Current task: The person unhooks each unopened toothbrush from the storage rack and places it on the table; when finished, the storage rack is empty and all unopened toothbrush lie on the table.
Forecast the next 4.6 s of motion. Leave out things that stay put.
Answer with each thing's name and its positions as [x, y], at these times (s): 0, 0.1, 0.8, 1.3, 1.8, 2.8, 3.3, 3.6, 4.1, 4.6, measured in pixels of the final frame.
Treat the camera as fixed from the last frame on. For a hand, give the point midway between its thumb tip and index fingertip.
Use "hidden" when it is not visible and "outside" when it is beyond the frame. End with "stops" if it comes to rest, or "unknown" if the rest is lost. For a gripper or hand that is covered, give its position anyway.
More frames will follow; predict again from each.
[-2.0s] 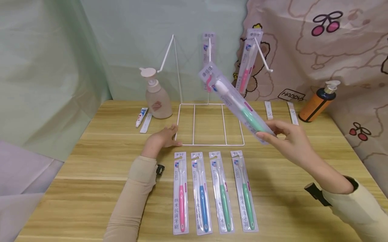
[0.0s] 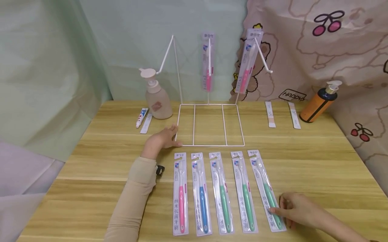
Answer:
packaged pink toothbrush: [208, 63] [208, 63] [208, 63] [208, 63] [208, 62] [211, 98] [214, 111] [218, 113] [257, 141] [288, 171]
right hand: [271, 212] [271, 208] [233, 117] [207, 77] [202, 71] [204, 112] [208, 126] [215, 132] [253, 152] [281, 172]

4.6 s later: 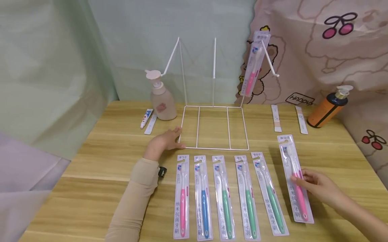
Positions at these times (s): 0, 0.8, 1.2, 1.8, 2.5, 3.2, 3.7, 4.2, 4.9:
packaged pink toothbrush: [295, 178] [294, 197] stops
packaged pink toothbrush: [255, 65] [255, 65] [255, 65] [255, 65] [255, 65] [255, 65] [258, 68] [261, 81] [265, 101]
right hand: [287, 179] [290, 200] [294, 202] [287, 153] [259, 96] [243, 79] [244, 83] [247, 102] [251, 126]

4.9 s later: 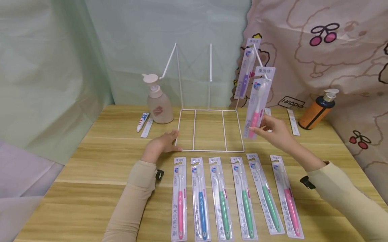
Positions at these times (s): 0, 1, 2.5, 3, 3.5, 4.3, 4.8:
packaged pink toothbrush: [258, 103] [268, 115] [313, 175] [311, 196] [309, 198] [305, 200] [304, 199]
right hand: [246, 127] [262, 144] [311, 187] [311, 207] unknown

